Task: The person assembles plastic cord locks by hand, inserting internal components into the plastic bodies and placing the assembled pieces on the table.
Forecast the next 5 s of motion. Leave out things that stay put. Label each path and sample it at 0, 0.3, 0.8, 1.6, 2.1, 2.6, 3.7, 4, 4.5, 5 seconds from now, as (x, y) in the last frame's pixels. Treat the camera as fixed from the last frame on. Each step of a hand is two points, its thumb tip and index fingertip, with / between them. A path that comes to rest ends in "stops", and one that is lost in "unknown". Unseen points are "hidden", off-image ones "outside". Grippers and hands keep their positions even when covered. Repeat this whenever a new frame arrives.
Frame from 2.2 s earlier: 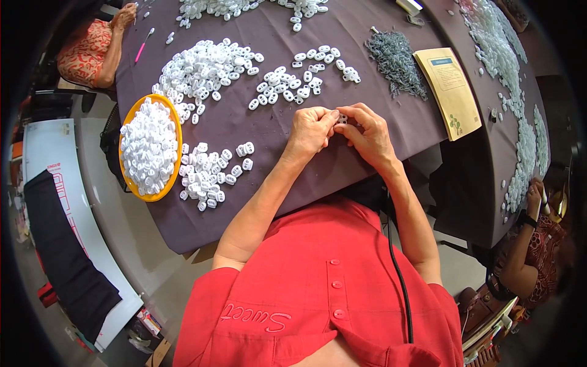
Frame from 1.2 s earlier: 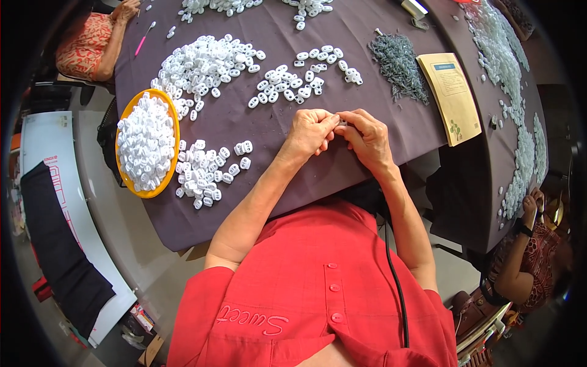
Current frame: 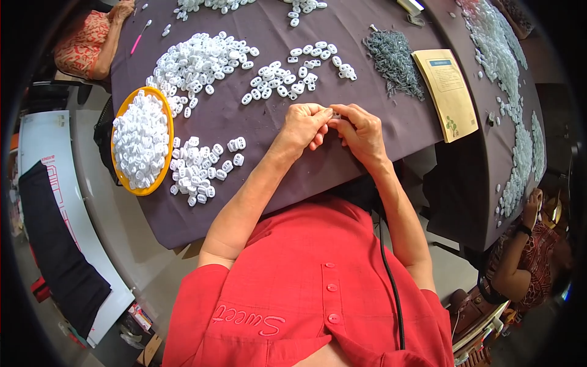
white oval cord lock body: (336, 116) (336, 114) (337, 108) (333, 110) (331, 109) (331, 110) (323, 106) (324, 110) (325, 113) (325, 106)
left hand: (333, 109)/(333, 122) (332, 104)/(333, 117) (331, 105)/(336, 112) (332, 112)/(335, 103) (332, 112)/(334, 104) (331, 112)/(334, 104) (321, 114)/(324, 101) (320, 115)/(323, 103) (321, 119)/(326, 107) (322, 108)/(327, 103)

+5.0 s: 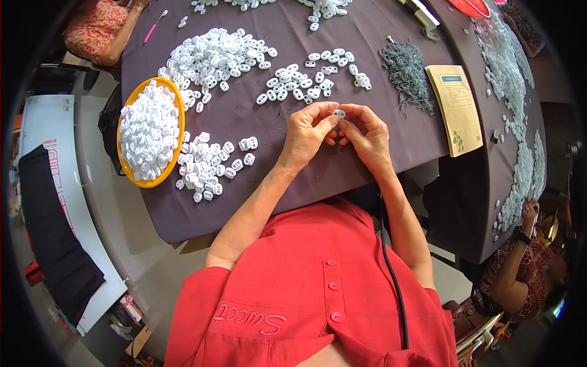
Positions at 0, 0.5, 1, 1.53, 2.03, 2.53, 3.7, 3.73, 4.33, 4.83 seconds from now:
left hand: (335, 115)/(340, 110) (336, 116)/(339, 116) (337, 117)/(338, 120) (338, 121)/(338, 125) (337, 122)/(339, 126) (338, 122)/(340, 126) (342, 113)/(341, 124) (341, 112)/(341, 123) (338, 112)/(338, 126) (336, 112)/(339, 121)
right hand: (341, 123)/(339, 110) (343, 120)/(341, 111) (343, 116)/(343, 109) (351, 109)/(349, 102) (349, 113)/(347, 105) (347, 114)/(345, 107) (341, 123)/(343, 109) (340, 124)/(342, 109) (342, 125)/(338, 108) (341, 127)/(342, 105)

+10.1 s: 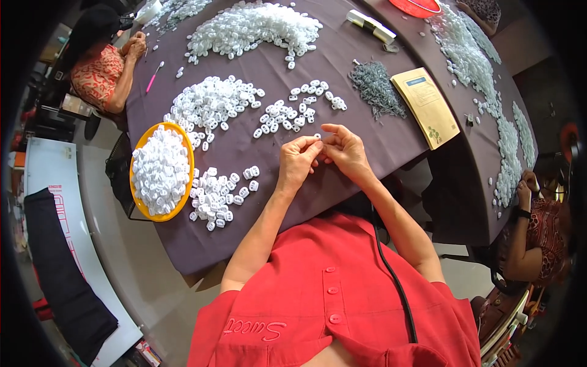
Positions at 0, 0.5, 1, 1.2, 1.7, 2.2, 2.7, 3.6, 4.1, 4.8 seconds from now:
white oval cord lock body: (340, 102) (340, 102) (335, 111) (324, 129) (318, 135) (318, 139) (316, 140) (319, 140) (323, 141) (323, 143)
right hand: (322, 145)/(322, 127) (348, 107)/(346, 98) (338, 114)/(337, 110) (328, 127)/(326, 123) (323, 133)/(319, 130) (323, 135)/(319, 133) (321, 137)/(318, 135) (319, 151)/(317, 134) stops

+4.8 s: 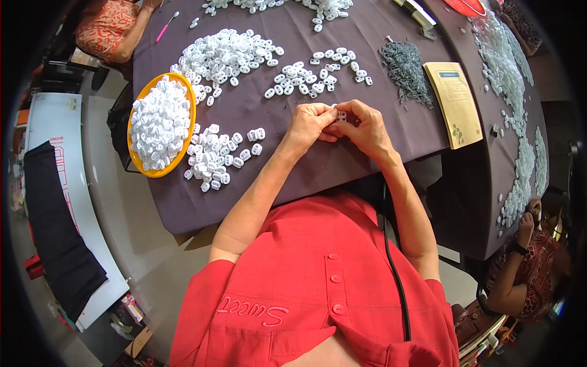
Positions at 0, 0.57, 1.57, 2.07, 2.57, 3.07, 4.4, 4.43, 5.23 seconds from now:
white oval cord lock body: (341, 116) (341, 119) (341, 120) (315, 126) (297, 129) (280, 132) stops
small translucent gray cord lock insert: hidden hidden hidden hidden hidden hidden (363, 108) (362, 107) (339, 116)
left hand: (336, 109)/(341, 117) (336, 112)/(341, 121) (336, 115)/(340, 122) (313, 119)/(315, 127) (289, 122)/(283, 120) (329, 118)/(328, 110) (338, 96)/(336, 95) (340, 97)/(338, 96) (336, 112)/(339, 111)
right hand: (337, 124)/(338, 110) (338, 123)/(339, 114) (339, 122)/(339, 113) (344, 127)/(344, 120) (336, 117)/(336, 108) (406, 110)/(409, 108) (367, 111)/(367, 108) (365, 111)/(365, 107) (343, 118)/(342, 112)

